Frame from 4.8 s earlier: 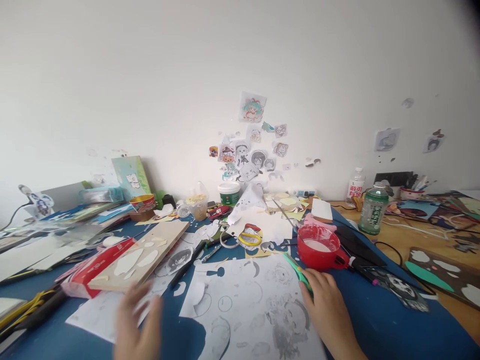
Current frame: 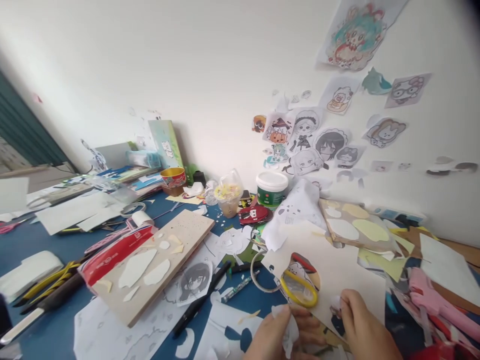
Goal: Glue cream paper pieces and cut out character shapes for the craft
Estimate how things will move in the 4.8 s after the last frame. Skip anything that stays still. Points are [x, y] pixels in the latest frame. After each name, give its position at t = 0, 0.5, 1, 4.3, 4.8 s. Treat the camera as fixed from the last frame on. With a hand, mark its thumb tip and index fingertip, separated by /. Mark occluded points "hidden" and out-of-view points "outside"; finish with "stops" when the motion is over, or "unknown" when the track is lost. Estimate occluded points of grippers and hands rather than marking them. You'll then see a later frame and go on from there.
left hand: [294, 300]/[309, 312] [302, 309]/[320, 335] [280, 286]/[299, 312] unknown

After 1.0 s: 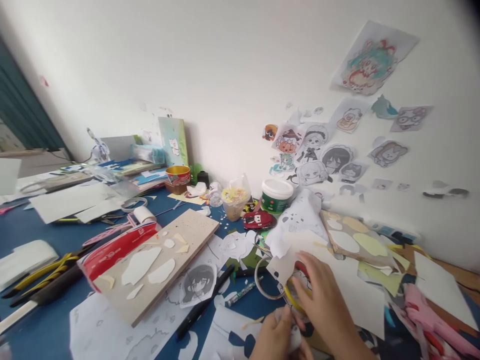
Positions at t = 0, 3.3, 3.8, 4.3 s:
white line-art paper cutout: [236, 245] [236, 245] [236, 248] [241, 230]
bunch of white paper scraps: [291, 335] hidden hidden [264, 298]
right hand: [298, 276]/[297, 257] [246, 250]/[240, 236] [243, 237]/[241, 235] [252, 226]/[254, 230]

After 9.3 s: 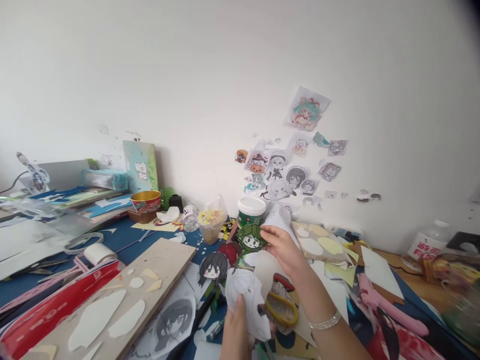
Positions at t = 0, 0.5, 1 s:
green-haired character cutout: [251, 238] [286, 305] [284, 311]
right hand: [260, 231]/[259, 229] [299, 289]/[292, 287] [300, 289]/[285, 289]

